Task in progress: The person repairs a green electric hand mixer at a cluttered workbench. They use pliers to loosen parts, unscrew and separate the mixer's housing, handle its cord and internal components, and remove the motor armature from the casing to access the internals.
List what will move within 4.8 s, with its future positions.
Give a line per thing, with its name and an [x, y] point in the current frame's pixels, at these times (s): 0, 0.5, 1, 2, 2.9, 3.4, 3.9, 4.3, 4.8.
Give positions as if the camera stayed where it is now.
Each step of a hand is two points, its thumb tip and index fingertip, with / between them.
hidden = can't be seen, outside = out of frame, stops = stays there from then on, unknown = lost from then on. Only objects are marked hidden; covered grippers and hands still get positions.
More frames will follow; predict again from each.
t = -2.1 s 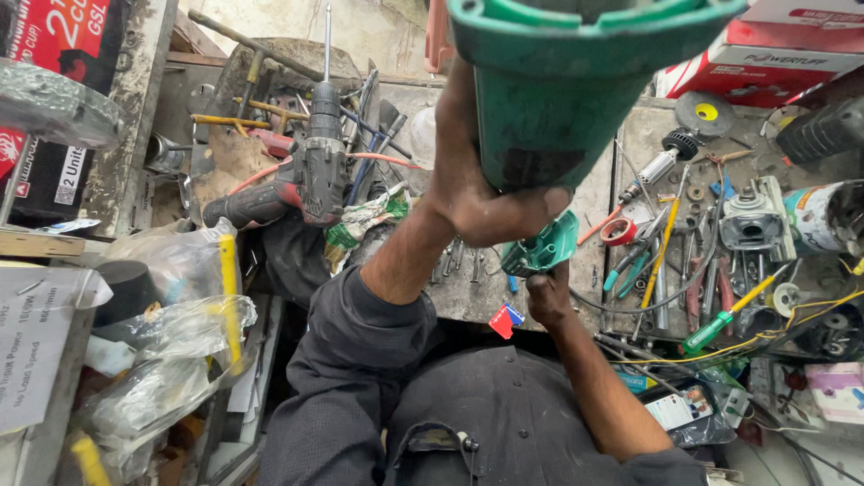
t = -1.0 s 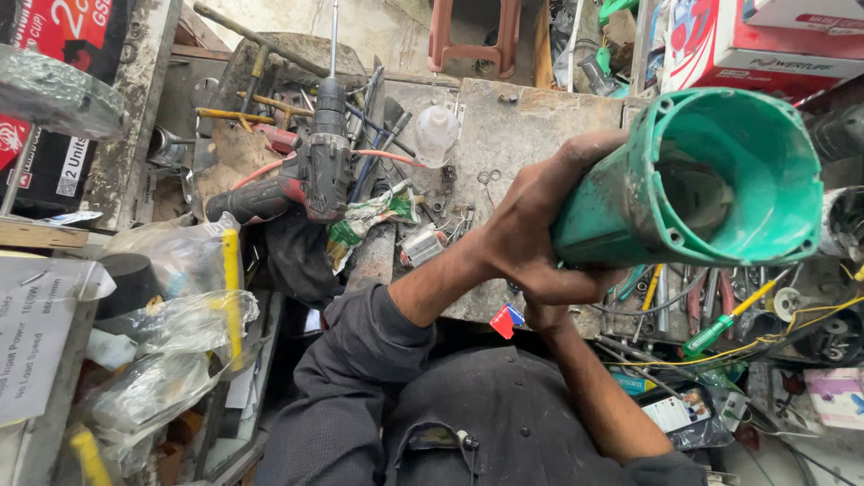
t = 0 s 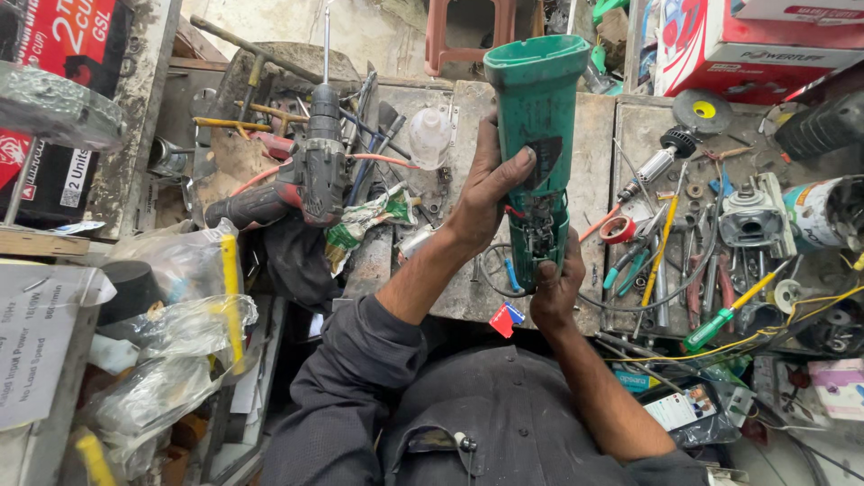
green motor housing: [537, 121] [536, 136] [537, 146] [514, 141] [516, 146] [516, 145] [527, 153] [525, 144] [519, 143]
left hand: [526, 154]/[525, 114] [532, 166]/[533, 134] [519, 184]/[535, 136] [528, 147]/[521, 133] [541, 160]/[522, 147] [540, 161]/[533, 146] [552, 167]/[540, 153] [547, 154]/[541, 145] [539, 147]/[537, 144]
right hand: [548, 268]/[546, 222] [558, 262]/[545, 221] [535, 273]/[547, 222] [509, 261]/[546, 217] [502, 258]/[534, 216] [511, 260]/[531, 223] [509, 260]/[529, 230] [500, 257]/[529, 221] [497, 259]/[524, 221]

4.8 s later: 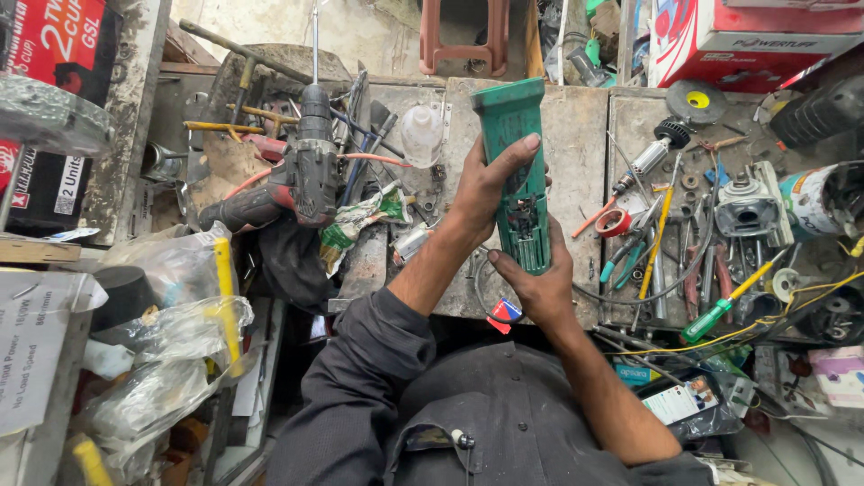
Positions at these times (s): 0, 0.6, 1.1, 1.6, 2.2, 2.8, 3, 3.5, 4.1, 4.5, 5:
green motor housing: [512, 138] [519, 143] [501, 137] [459, 112] [497, 130] [533, 153] [538, 150] [539, 150] [499, 138] [509, 158] [472, 158]
green vented rear cover with cord: [527, 239] [534, 243] [531, 231] [501, 197] [524, 224] [545, 255] [551, 253] [556, 255] [526, 215] [530, 232] [482, 228]
left hand: [531, 142]/[530, 139] [542, 151]/[535, 139] [523, 147]/[522, 147] [465, 107]/[493, 125] [512, 137]/[526, 147] [573, 173]/[560, 168] [583, 176]/[563, 158] [574, 180]/[572, 171] [518, 134]/[530, 152] [528, 153]/[535, 169] [485, 155]/[492, 176]
right hand: [493, 255]/[520, 216] [500, 256]/[526, 219] [499, 251]/[554, 202] [545, 240]/[523, 263] [502, 253]/[531, 208] [510, 266]/[540, 228] [518, 267]/[546, 231] [518, 267]/[556, 226] [602, 230]/[592, 191] [605, 185]/[579, 164] [654, 266]/[656, 262]

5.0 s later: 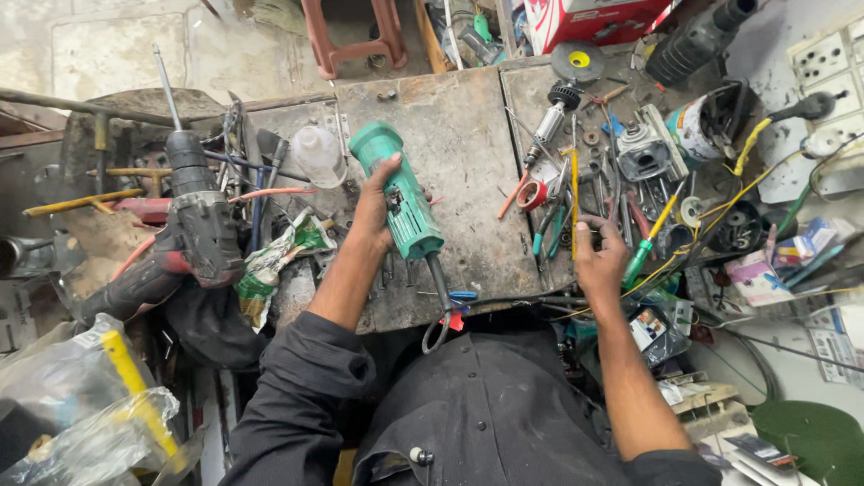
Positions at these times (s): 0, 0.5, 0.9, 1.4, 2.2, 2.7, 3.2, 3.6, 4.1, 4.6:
green motor housing: [385, 162] [390, 159] [394, 159] [395, 161] [403, 176] [401, 178] [400, 176] [401, 167] stops
green vented rear cover with cord: [414, 229] [420, 231] [423, 230] [425, 230] [430, 249] [426, 256] [428, 252] [427, 239] stops
teal-handled pliers: [551, 224] [532, 230] [518, 235] [525, 237] stops
long thin yellow screwdriver: [575, 196] [566, 170] [547, 184] [551, 188] [551, 206] stops
red tape roll: [532, 194] [532, 196] [514, 191] stops
left hand: [396, 156]/[411, 174] [407, 157]/[419, 173] [410, 157]/[420, 172] [410, 156]/[419, 171] [418, 176]/[425, 190] [416, 181]/[425, 198] [416, 179]/[426, 196] [405, 166]/[427, 182] [412, 166]/[427, 181] [417, 170]/[427, 185]
right hand: [582, 223]/[582, 219] [533, 216]/[557, 189] [512, 234]/[518, 210] [560, 215]/[569, 208] [621, 84]/[633, 73] [623, 90]/[615, 88] [600, 125]/[597, 115] [599, 115]/[605, 109] [609, 113]/[609, 108] [604, 110]/[605, 103]

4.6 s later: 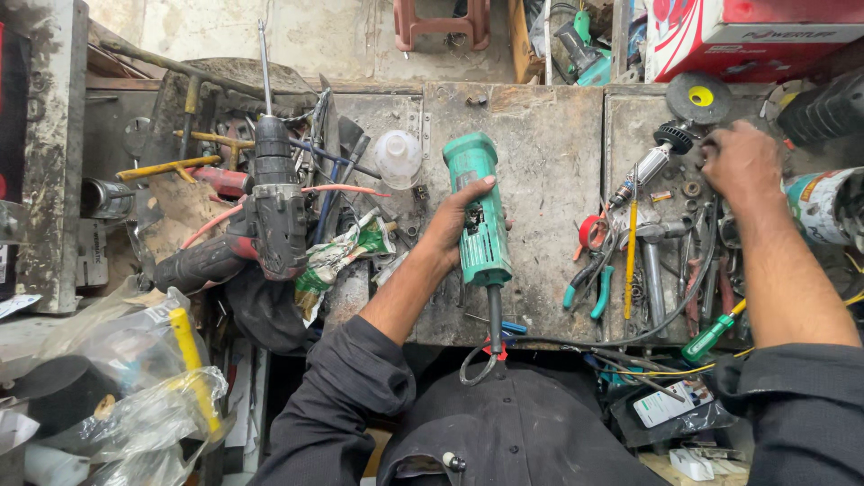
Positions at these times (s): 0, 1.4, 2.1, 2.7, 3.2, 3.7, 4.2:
green motor housing: [473, 175] [476, 147] [480, 146] [478, 146] [482, 147] [489, 147] [490, 149]
green vented rear cover with cord: [485, 252] [506, 213] [509, 214] [508, 210] [511, 214] stops
left hand: [489, 181]/[493, 195] [497, 144]/[503, 156] [499, 149]/[505, 160] [494, 143]/[500, 151] [502, 148]/[504, 159] [512, 152]/[511, 163] [511, 149]/[509, 160]
right hand: [706, 146]/[710, 139] [529, 236]/[533, 234] [527, 239]/[540, 234] [531, 285]/[515, 266] [510, 282]/[506, 265] [494, 264]/[509, 260] [310, 219]/[333, 195]

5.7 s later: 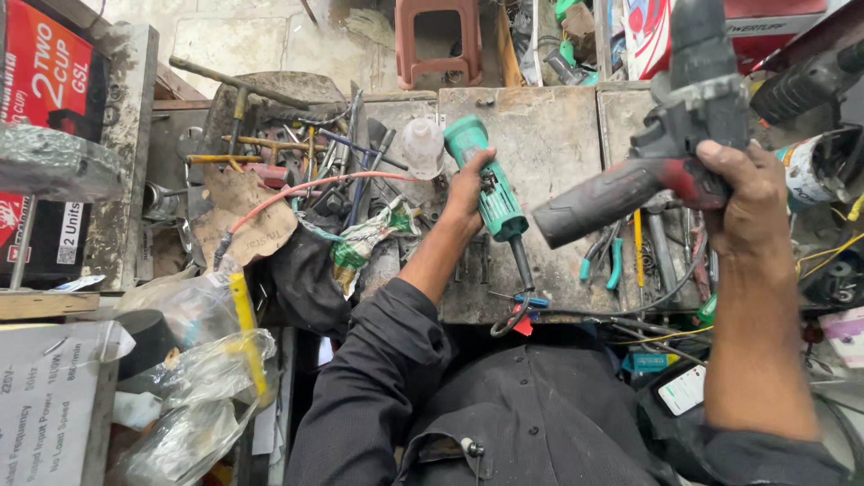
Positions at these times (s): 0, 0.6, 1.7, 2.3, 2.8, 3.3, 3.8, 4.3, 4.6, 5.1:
green motor housing: [473, 150] [471, 155] [477, 163] [473, 165] [471, 161] [475, 152] [481, 142] [463, 139] [466, 139] [446, 135]
green vented rear cover with cord: [502, 212] [500, 214] [503, 226] [495, 229] [499, 225] [509, 211] [509, 202] [496, 192] [500, 193] [483, 184]
gray and red drill with screwdriver bit: [695, 135] [562, 211] [565, 210] [565, 210] [565, 210] [565, 210] [560, 219] [613, 214] [712, 260] [662, 353]
translucent white plastic bottle: [423, 147] [423, 147] [453, 104] [769, 70] [761, 73] [746, 92] stops
left hand: [492, 151]/[494, 161] [490, 154]/[493, 166] [497, 165]/[501, 173] [491, 167]/[491, 179] [490, 160]/[492, 173] [493, 150]/[495, 161] [494, 139]/[500, 144] [480, 133]/[486, 140] [482, 133]/[490, 143] [460, 129]/[473, 138]
right hand: [708, 150]/[688, 143] [571, 216]/[570, 217] [446, 125]/[465, 72] [755, 78]/[815, 38] [748, 103]/[798, 70] [571, 253]/[567, 258] [554, 237]/[550, 236] [580, 231]/[589, 220] [656, 248]/[649, 226] [632, 361]/[639, 342]

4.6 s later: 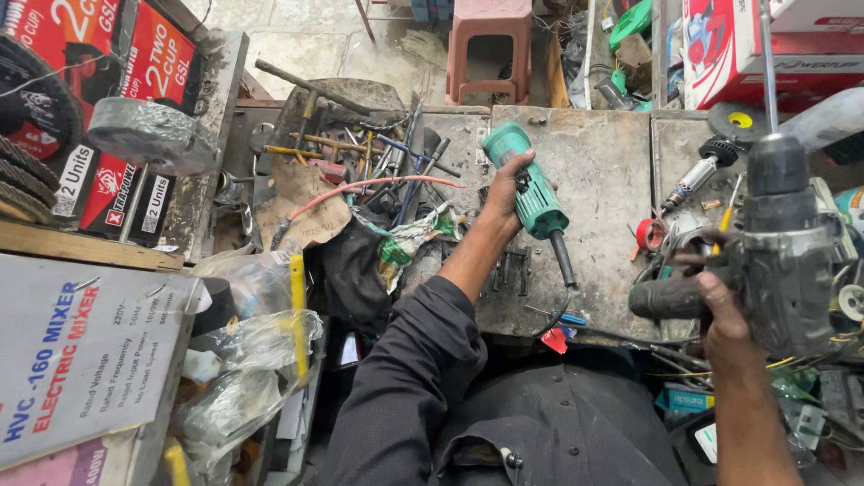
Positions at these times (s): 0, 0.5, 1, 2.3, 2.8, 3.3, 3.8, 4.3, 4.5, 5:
green motor housing: [513, 155] [494, 151] [493, 151] [498, 149] [499, 147] [492, 150] [495, 152] [494, 150] [490, 150] [497, 152]
green vented rear cover with cord: [541, 211] [525, 201] [523, 202] [531, 207] [533, 205] [528, 200] [531, 202] [530, 202] [529, 200] [535, 205]
gray and red drill with screwdriver bit: [776, 270] [710, 373] [691, 381] [678, 383] [674, 385] [671, 383] [664, 382] [654, 379] [646, 376] [679, 375]
left hand: [530, 151]/[536, 162] [508, 146]/[519, 156] [509, 148]/[515, 155] [523, 154]/[522, 163] [523, 157]/[520, 160] [512, 146]/[515, 156] [515, 149]/[518, 158] [517, 151]/[517, 158] [513, 150]/[513, 159] [528, 159]/[520, 163]
right hand: [704, 279]/[697, 256] [668, 396]/[678, 377] [656, 401]/[669, 387] [676, 401]/[686, 345] [682, 401]/[686, 337] [680, 409]/[683, 353] [673, 412]/[677, 357] [659, 403]/[666, 344] [651, 398]/[662, 342] [682, 409]/[669, 323]

